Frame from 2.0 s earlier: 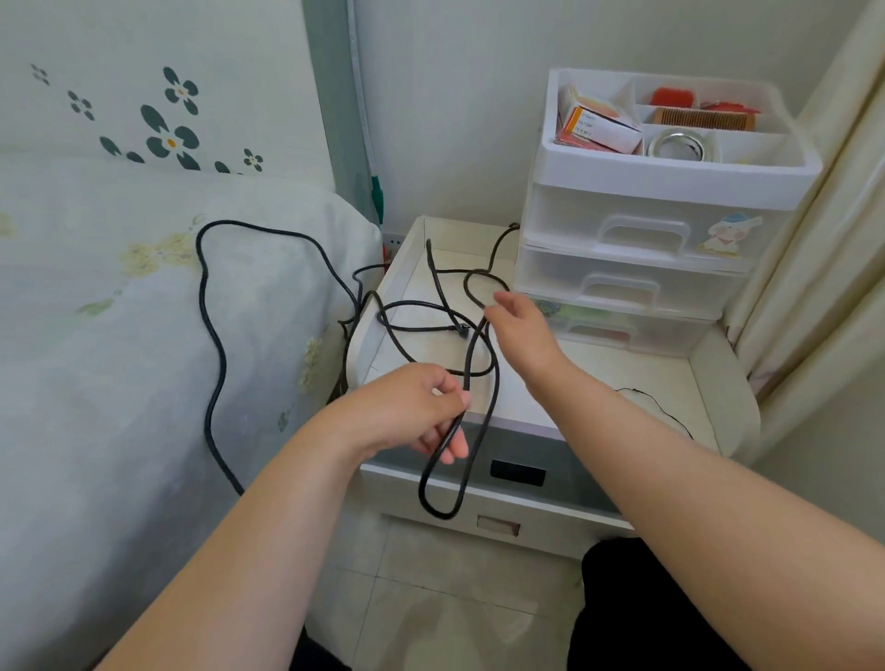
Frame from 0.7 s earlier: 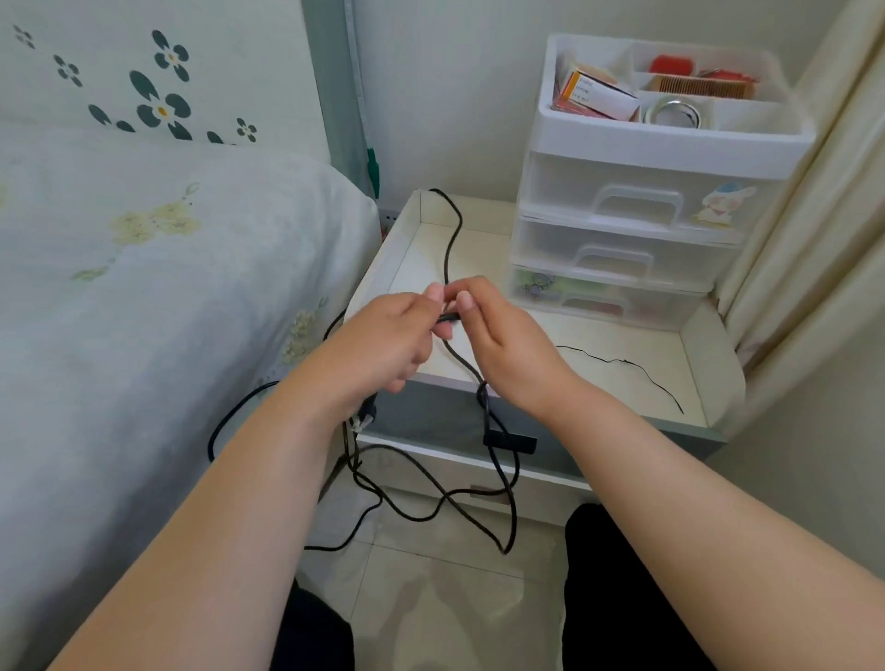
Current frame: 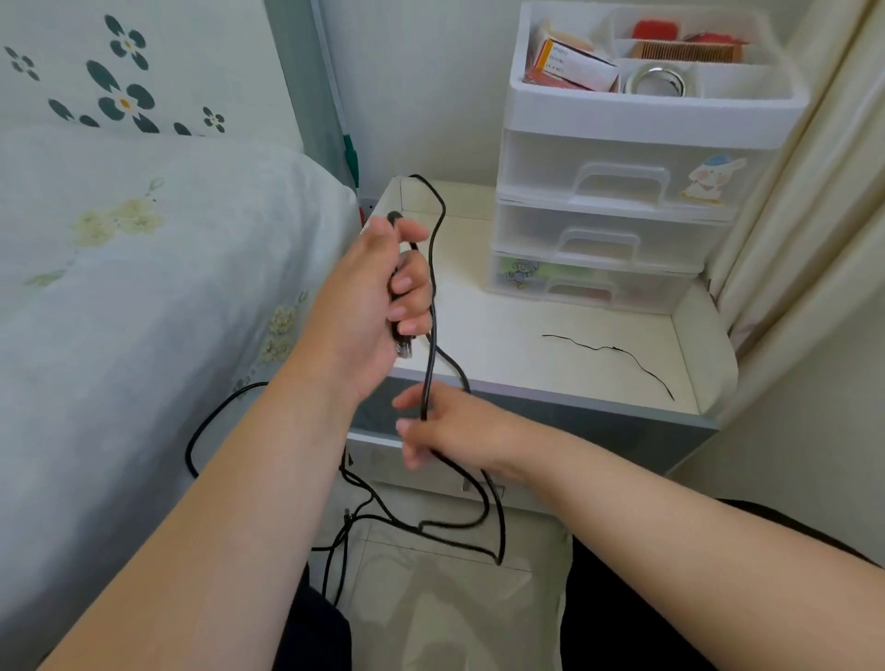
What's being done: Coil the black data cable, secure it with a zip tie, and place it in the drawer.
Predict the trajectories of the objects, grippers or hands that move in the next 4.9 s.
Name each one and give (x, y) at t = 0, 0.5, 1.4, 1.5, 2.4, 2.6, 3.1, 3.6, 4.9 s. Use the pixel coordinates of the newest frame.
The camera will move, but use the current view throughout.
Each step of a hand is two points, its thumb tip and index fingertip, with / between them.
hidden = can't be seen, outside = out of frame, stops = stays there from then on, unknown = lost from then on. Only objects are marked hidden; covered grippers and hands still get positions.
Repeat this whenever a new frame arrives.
black data cable: (429, 374) (417, 410) (443, 377) (442, 359) (474, 389) (457, 368) (466, 279) (458, 264) (475, 382)
left hand: (388, 216)/(425, 240) (464, 282)/(467, 311) (487, 313)/(448, 396) (473, 298)/(434, 385) (439, 277)/(497, 291) (423, 251)/(484, 255) (491, 283)/(493, 211) (475, 275)/(462, 193) (450, 285)/(428, 345)
right hand: (398, 418)/(397, 407) (419, 419)/(433, 411) (464, 362)/(467, 318) (458, 345)/(442, 318) (489, 289)/(470, 312) (490, 328)/(475, 290) (421, 408)/(413, 397) (426, 399)/(410, 391) (471, 301)/(453, 318)

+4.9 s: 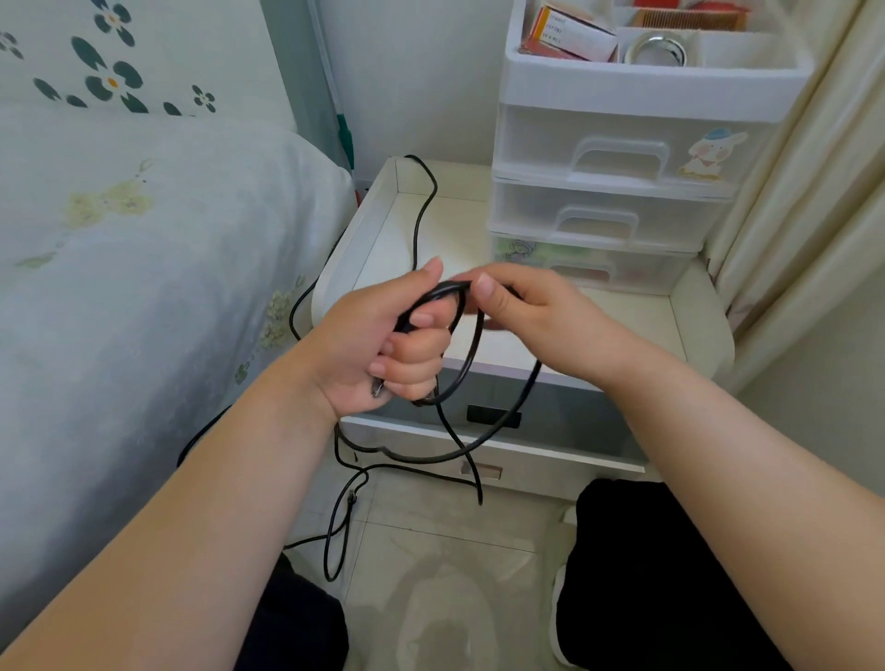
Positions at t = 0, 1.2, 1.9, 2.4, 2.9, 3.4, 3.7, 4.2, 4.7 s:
black data cable: (467, 360) (487, 377) (462, 371) (418, 345) (430, 262) (446, 292) (483, 408) (474, 389) (469, 398)
left hand: (441, 261)/(418, 321) (443, 249)/(484, 308) (417, 248)/(478, 253) (390, 224)/(411, 221) (444, 273)/(439, 231) (456, 309)/(445, 332) (457, 273)/(464, 325) (393, 220)/(406, 300) (438, 255)/(432, 302)
right hand: (463, 277)/(446, 296) (481, 259)/(491, 286) (483, 265)/(451, 316) (433, 378)/(411, 413) (440, 356)/(434, 376) (455, 338)/(466, 325) (469, 291)/(470, 264) (467, 284)/(484, 327) (497, 234)/(495, 302)

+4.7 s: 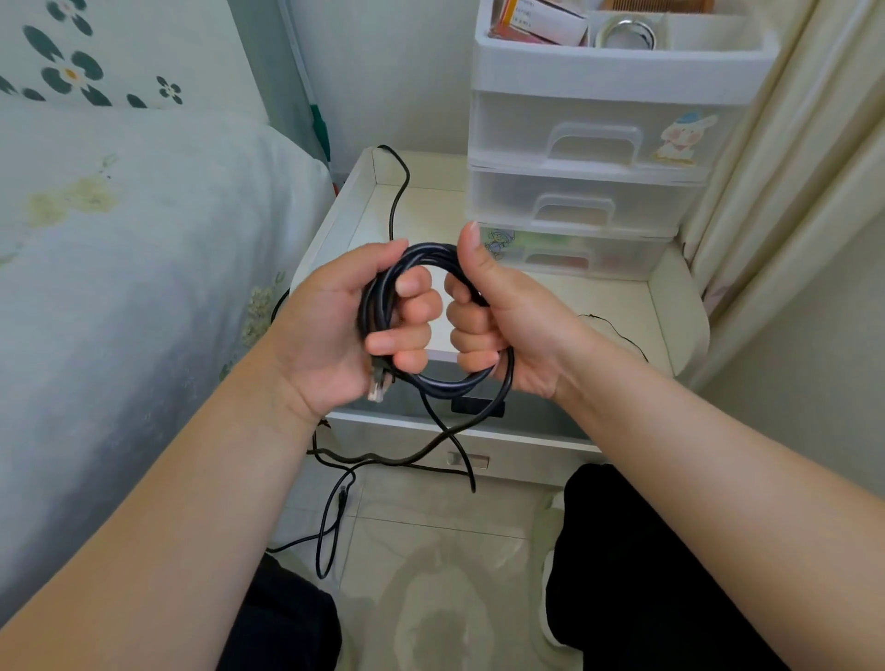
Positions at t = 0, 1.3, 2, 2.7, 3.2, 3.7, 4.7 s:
black data cable: (445, 387) (405, 310) (405, 248) (416, 311) (460, 380) (456, 387) (411, 323)
left hand: (410, 244)/(403, 291) (323, 199)/(333, 228) (437, 240)/(428, 292) (417, 239)/(408, 292) (422, 236)/(397, 291) (441, 266)/(381, 318) (318, 244)/(320, 281)
right hand: (468, 221)/(469, 291) (431, 383)/(423, 400) (387, 403)/(393, 432) (477, 328)/(433, 269) (481, 234)/(405, 311) (447, 263)/(497, 303) (404, 371)/(403, 394)

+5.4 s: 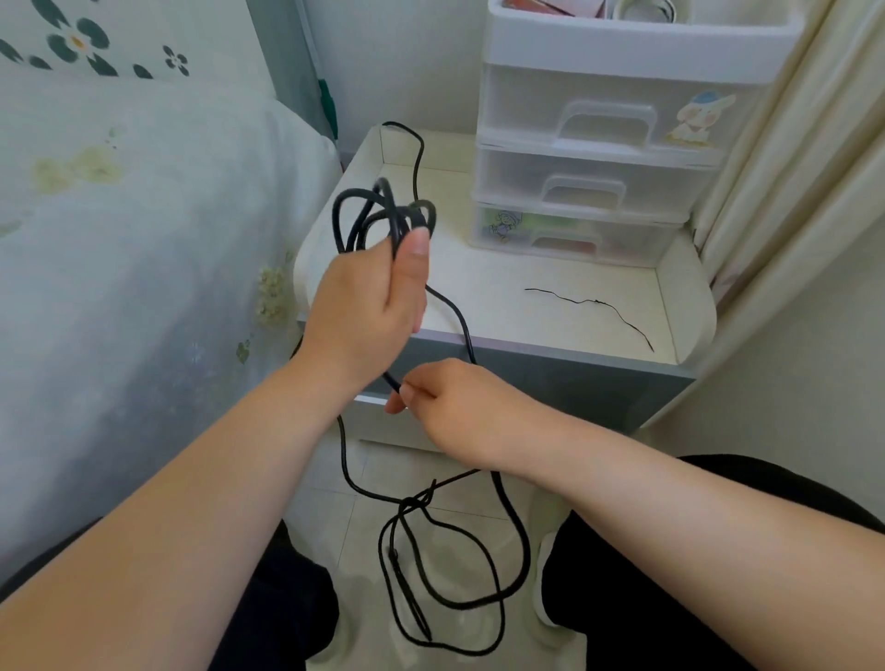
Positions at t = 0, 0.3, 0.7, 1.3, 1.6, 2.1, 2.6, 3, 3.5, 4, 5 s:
black data cable: (397, 228) (425, 263) (458, 380) (474, 385) (478, 377) (465, 344) (407, 278) (422, 235) (475, 262) (453, 268) (468, 320)
left hand: (413, 228)/(419, 308) (454, 278)/(422, 332) (456, 272)/(428, 332) (438, 247)/(403, 297) (431, 201)/(414, 297) (387, 202)/(480, 221) (302, 166)/(389, 160) (383, 188)/(428, 160) (523, 293)/(509, 207) (490, 283)/(486, 225) (502, 327)/(473, 351)
right hand: (404, 382)/(386, 407) (416, 365)/(440, 390) (437, 297)/(493, 300) (449, 308)/(432, 282) (462, 291)/(491, 288) (493, 254)/(465, 335) (425, 343)/(401, 389) (420, 348)/(411, 389) (460, 391)/(438, 400) (454, 377)/(453, 376) (498, 316)/(484, 272)

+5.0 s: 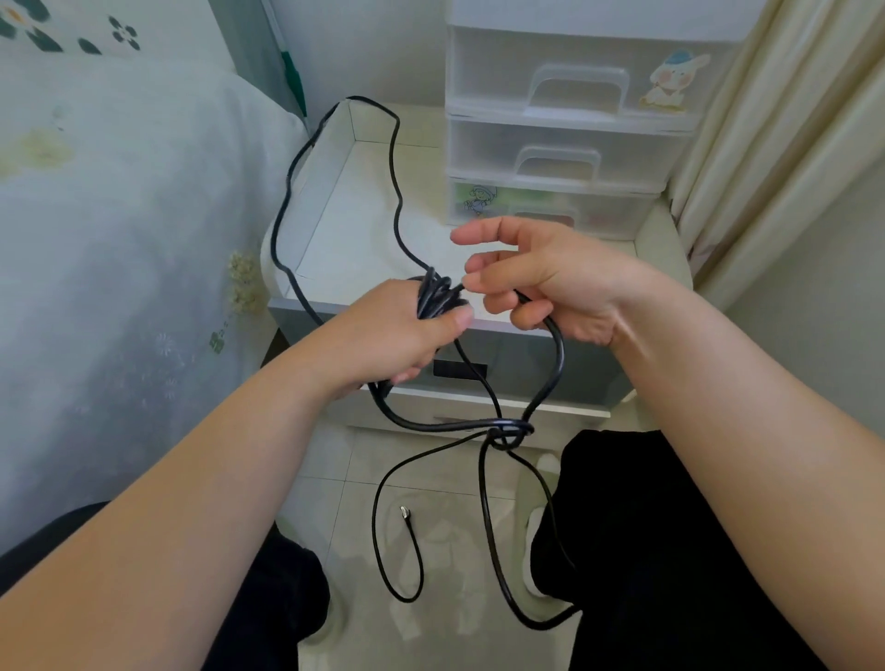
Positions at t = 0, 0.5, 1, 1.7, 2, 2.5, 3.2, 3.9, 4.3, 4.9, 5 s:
black data cable: (437, 297) (426, 327) (408, 278) (412, 261) (417, 261) (411, 305) (426, 294) (301, 262) (350, 319) (409, 357) (424, 350)
left hand: (473, 303)/(443, 330) (355, 187)/(365, 262) (303, 140)/(326, 219) (323, 141)/(367, 236) (354, 147)/(386, 221) (348, 153)/(377, 256) (369, 175)/(375, 244) (170, 128)/(248, 179) (333, 164)/(354, 242) (427, 248)/(411, 309) (441, 217)/(415, 301)
right hand: (468, 292)/(453, 247) (449, 222)/(474, 297) (386, 313)/(450, 190) (379, 336)/(396, 318) (384, 316)/(412, 335) (434, 272)/(421, 274) (436, 238)/(426, 266) (358, 360)/(362, 345) (388, 312)/(375, 299) (394, 307)/(414, 268) (399, 295)/(427, 250)

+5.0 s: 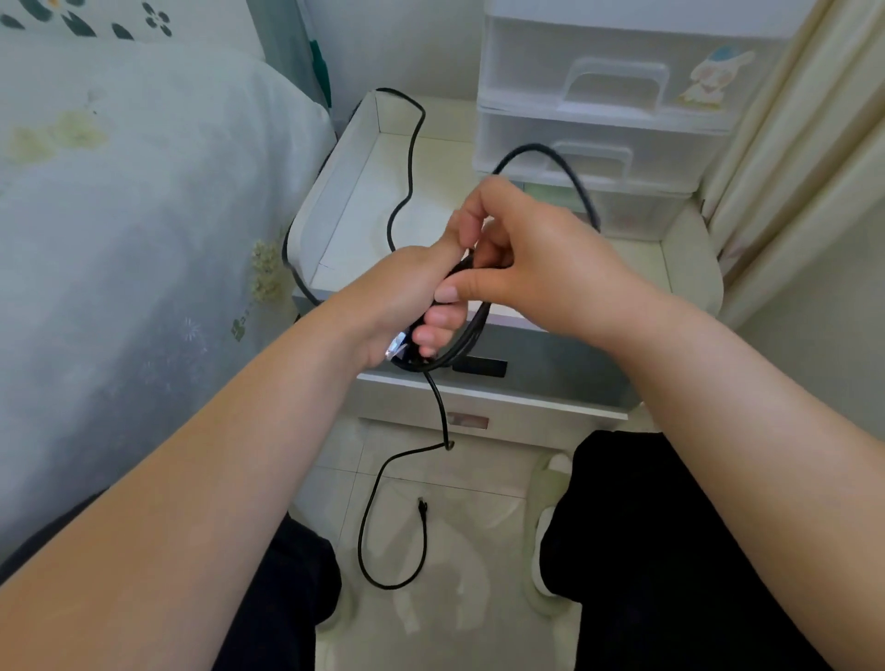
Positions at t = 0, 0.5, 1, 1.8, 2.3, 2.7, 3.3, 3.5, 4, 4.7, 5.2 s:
black data cable: (456, 343) (446, 297) (404, 282) (431, 327) (452, 330) (418, 273) (432, 294) (440, 302) (367, 225) (380, 184) (398, 218)
left hand: (478, 210)/(449, 294) (451, 270)/(424, 262) (348, 239)/(322, 241) (357, 172)/(361, 262) (365, 178)/(375, 259) (301, 130)/(333, 198) (359, 142)/(378, 223) (370, 145)/(383, 224) (226, 155)/(246, 191) (411, 140)/(423, 229) (450, 204)/(426, 252)
right hand: (435, 287)/(465, 243) (475, 262)/(512, 328) (444, 319)/(485, 355) (501, 168)/(465, 171) (465, 204)/(405, 257) (498, 192)/(483, 274) (489, 231)/(464, 233) (470, 212)/(431, 283) (456, 273)/(430, 272) (423, 367)/(401, 315) (432, 350)/(429, 356)

